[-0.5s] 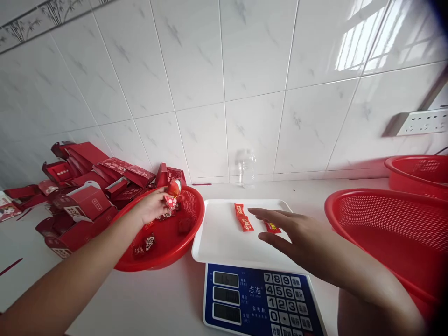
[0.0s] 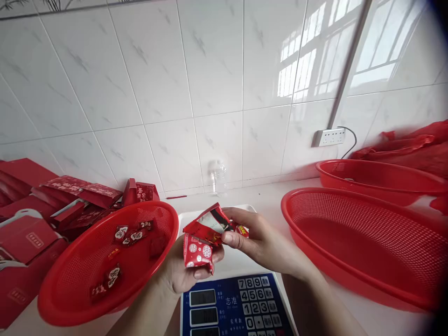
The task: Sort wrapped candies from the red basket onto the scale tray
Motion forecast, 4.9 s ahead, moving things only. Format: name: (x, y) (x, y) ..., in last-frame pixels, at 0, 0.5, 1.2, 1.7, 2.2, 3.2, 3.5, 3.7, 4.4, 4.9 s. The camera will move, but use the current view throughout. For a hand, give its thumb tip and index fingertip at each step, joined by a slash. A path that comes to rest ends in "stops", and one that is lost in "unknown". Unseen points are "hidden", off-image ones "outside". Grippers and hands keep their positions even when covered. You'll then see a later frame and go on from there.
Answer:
large red snack packet: (210, 225) (214, 220) (209, 221) (209, 217) (204, 225) (204, 228) (205, 227) (209, 231) (208, 242) (211, 245)
red packet with white round patterns: (198, 253) (198, 261) (192, 266) (187, 255) (184, 279) (189, 282) (195, 284) (190, 284) (191, 291) (189, 296)
left hand: (215, 235)/(230, 230) (209, 225)/(215, 216) (202, 223)/(202, 222) (189, 214)/(190, 210) (204, 227)/(213, 223) (206, 229)/(212, 232) (209, 231)/(208, 230) (201, 229)/(196, 222) (204, 243)/(203, 229) (202, 246)/(204, 234)
right hand: (217, 233)/(213, 233) (215, 221)/(224, 229) (208, 229)/(214, 234) (215, 221)/(213, 220) (229, 209)/(218, 190) (227, 221)/(220, 196) (209, 246)/(211, 222) (213, 237)/(210, 225) (216, 234)/(203, 231) (216, 236)/(203, 233)

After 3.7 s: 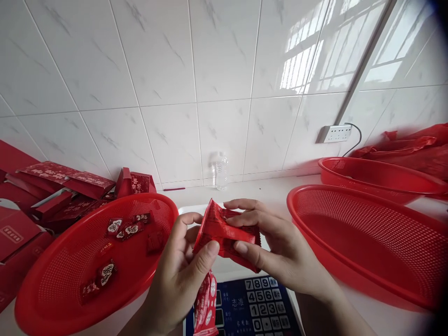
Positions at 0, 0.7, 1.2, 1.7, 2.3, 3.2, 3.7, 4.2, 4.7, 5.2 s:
large red snack packet: (227, 237) (229, 252) (231, 255) (231, 253) (235, 257) (241, 252) stops
red packet with white round patterns: (205, 304) (211, 319) (207, 324) (207, 316) (210, 317) (183, 263) (213, 232) (221, 223) (222, 234) (236, 213)
left hand: (216, 234)/(206, 223) (222, 252)/(219, 234) (219, 255)/(219, 240) (211, 248)/(211, 230) (210, 254)/(213, 231) (169, 208)/(169, 199) (194, 215)/(191, 201) (219, 229)/(216, 220) (223, 238)/(221, 228) (207, 219)/(195, 196)
right hand: (230, 243)/(228, 229) (237, 241)/(222, 238) (238, 245)/(223, 242) (238, 245)/(228, 244) (241, 235)/(233, 254) (242, 223)/(237, 214) (228, 244)/(216, 213) (222, 227)/(219, 228) (222, 240)/(229, 245) (243, 212)/(240, 219)

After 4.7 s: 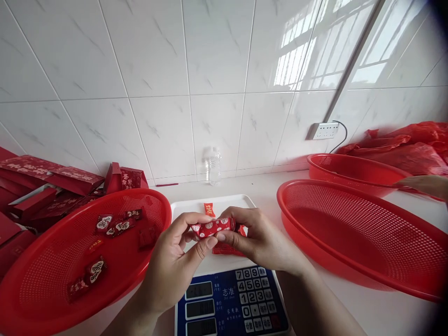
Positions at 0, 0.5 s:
red packet with white round patterns: (213, 228) (228, 207)
left hand: (214, 232)/(212, 222) (198, 214)/(187, 191)
right hand: (212, 233)/(220, 238) (235, 206)/(231, 213)

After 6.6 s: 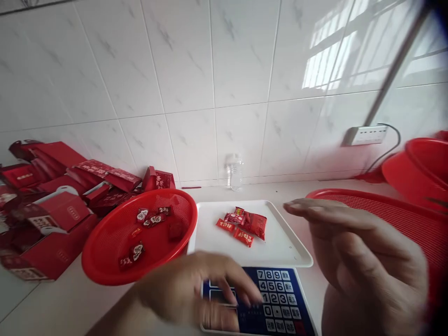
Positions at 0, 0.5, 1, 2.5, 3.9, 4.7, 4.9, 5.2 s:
shiny dark red candy with white print: (137, 251) hidden hidden (240, 214) (233, 213) (234, 216) (236, 212) (238, 213)
dark red packet with pale lettering: (125, 261) hidden hidden (202, 215) (207, 226) (208, 234) stops

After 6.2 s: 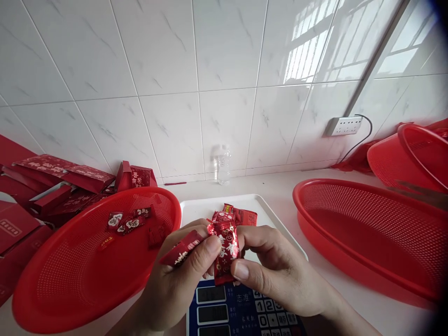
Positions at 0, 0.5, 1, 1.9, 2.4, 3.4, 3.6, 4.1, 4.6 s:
shiny dark red candy with white print: (226, 249) (227, 251) (226, 253) (234, 242) (235, 238) (239, 252) (239, 249) stops
dark red packet with pale lettering: (183, 250) (180, 249) (180, 255) (197, 253) (200, 253) (198, 256) (202, 257) stops
left hand: (214, 234)/(223, 263) (215, 237)/(226, 256) (220, 240)/(229, 254) (240, 256)/(233, 240) (240, 250)/(237, 246) (242, 254)/(236, 275) (248, 255)/(241, 273) (245, 252)/(234, 277) (250, 255)/(232, 280)
right hand: (224, 273)/(240, 279) (221, 273)/(239, 283) (219, 275)/(235, 283) (233, 237)/(244, 258) (226, 250)/(216, 227) (237, 230)/(248, 265) (236, 227)/(252, 264) (239, 225)/(244, 268) (236, 226)/(249, 276)

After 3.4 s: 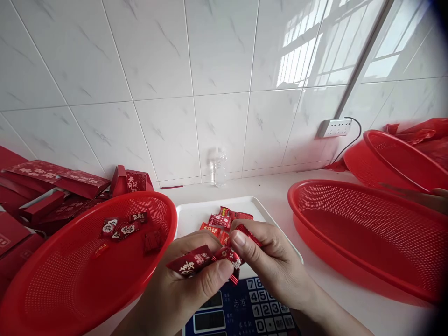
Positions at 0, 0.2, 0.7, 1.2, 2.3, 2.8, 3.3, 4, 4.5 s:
shiny dark red candy with white print: (231, 257) (231, 253) (231, 253) (231, 253) (225, 237) (228, 239) (220, 253) (221, 241) (220, 242)
dark red packet with pale lettering: (190, 262) (195, 263) (194, 259) (196, 260) (187, 254) (184, 253) (179, 251) (183, 249) (180, 243)
left hand: (234, 258)/(228, 280) (240, 259)/(233, 278) (237, 257)/(226, 282) (241, 259)/(225, 285) (222, 248)/(230, 259) (216, 240)/(224, 255) (210, 236)/(216, 254) (216, 237)/(221, 235) (207, 233)/(217, 238)
right hand: (228, 235)/(240, 269) (227, 231)/(244, 268) (229, 230)/(236, 273) (227, 231)/(241, 280) (231, 225)/(235, 252) (230, 226)/(242, 250) (222, 237)/(233, 256) (222, 237)/(232, 249) (222, 237)/(233, 249)

